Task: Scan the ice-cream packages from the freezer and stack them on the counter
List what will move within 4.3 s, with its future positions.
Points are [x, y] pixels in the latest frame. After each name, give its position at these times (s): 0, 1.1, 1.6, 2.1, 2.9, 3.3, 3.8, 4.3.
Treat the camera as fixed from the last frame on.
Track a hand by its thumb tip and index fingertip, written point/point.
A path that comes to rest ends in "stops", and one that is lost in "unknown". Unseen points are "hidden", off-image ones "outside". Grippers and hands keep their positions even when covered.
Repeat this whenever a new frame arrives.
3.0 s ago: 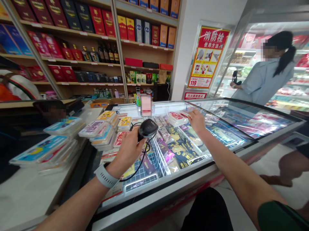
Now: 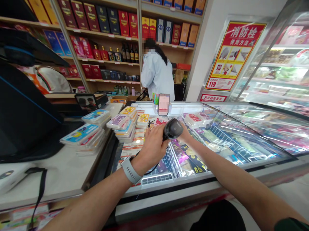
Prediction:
black barcode scanner: [172, 130] [166, 125] [166, 125] [166, 125] [167, 125] [167, 126] [168, 127] [169, 128]
red-label ice-cream package: hidden [180, 119] [180, 120] [180, 120] [182, 118] [187, 114] [198, 114] [195, 117]
left hand: [167, 139]/[169, 127] [163, 134]/[163, 125] [163, 134]/[163, 125] [163, 134]/[162, 125] [164, 134]/[164, 126] [163, 134]/[163, 125] [164, 136]/[164, 128] [165, 137]/[166, 127]

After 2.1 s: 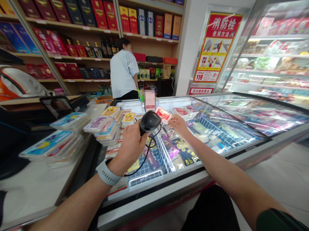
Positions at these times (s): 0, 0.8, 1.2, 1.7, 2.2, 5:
red-label ice-cream package: [164, 116] [165, 113] [170, 109] [181, 108] stops
yellow-label ice-cream package: [128, 117] [128, 117] [128, 117] [128, 117] [128, 117] [149, 118]
right hand: [168, 121]/[169, 121] [169, 119]/[170, 119] [175, 114]/[175, 114] [187, 112]/[186, 110] [187, 115]/[183, 113] [150, 119]/[150, 118]

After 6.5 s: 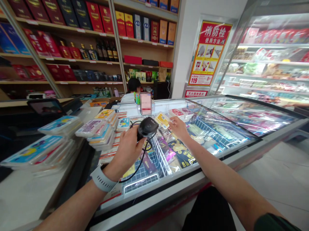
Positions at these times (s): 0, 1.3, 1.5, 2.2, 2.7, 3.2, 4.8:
yellow-label ice-cream package: [163, 121] [163, 120] [168, 117] [192, 127] [191, 127] [188, 127] [192, 126]
right hand: [169, 123]/[169, 120] [170, 122]/[170, 120] [175, 119]/[175, 116] [197, 130]/[193, 128] [194, 131]/[192, 130] [185, 132]/[183, 129] unknown

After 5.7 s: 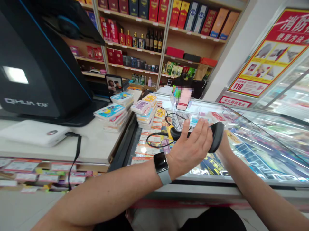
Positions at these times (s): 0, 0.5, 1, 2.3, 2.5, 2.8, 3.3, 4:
black barcode scanner: [215, 136] [215, 138] [208, 132] [213, 140] [214, 141] [214, 141] [212, 140] [210, 138]
blue-label ice-cream package: [194, 123] [206, 130] [219, 137] [224, 130] [224, 130] [223, 130] [240, 131] [238, 137]
left hand: [204, 145]/[210, 130] [205, 146]/[210, 131] [196, 138]/[204, 125] [198, 145]/[210, 134] [198, 145]/[210, 134] [199, 146]/[209, 134] [198, 145]/[208, 134] [196, 142]/[206, 132]

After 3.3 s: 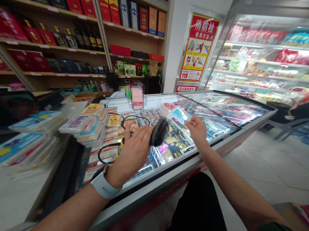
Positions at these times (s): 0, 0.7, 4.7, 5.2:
black barcode scanner: [159, 132] [157, 131] [149, 124] [151, 125]
blue-label ice-cream package: [180, 115] [185, 119] stops
left hand: [149, 141]/[155, 128] [147, 140]/[153, 127] [141, 134]/[144, 119] [143, 136]/[145, 121]
right hand: [185, 122]/[188, 119] [192, 123]/[188, 122] unknown

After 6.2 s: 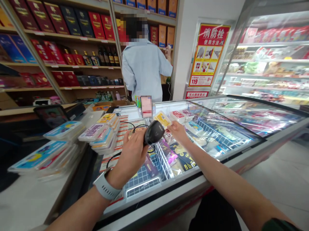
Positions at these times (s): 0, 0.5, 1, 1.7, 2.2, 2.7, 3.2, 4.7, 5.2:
yellow-label ice-cream package: [163, 120] [164, 120] [163, 120] [164, 120] [186, 117] [196, 124] [195, 125] [188, 127] [188, 127]
right hand: [167, 126]/[168, 127] [167, 127]/[169, 127] [167, 127]/[169, 127] [168, 126]/[170, 126] [192, 123]/[192, 121] [203, 127]/[201, 124] [203, 131]/[199, 127] [111, 143]/[107, 124] [101, 150]/[86, 138]

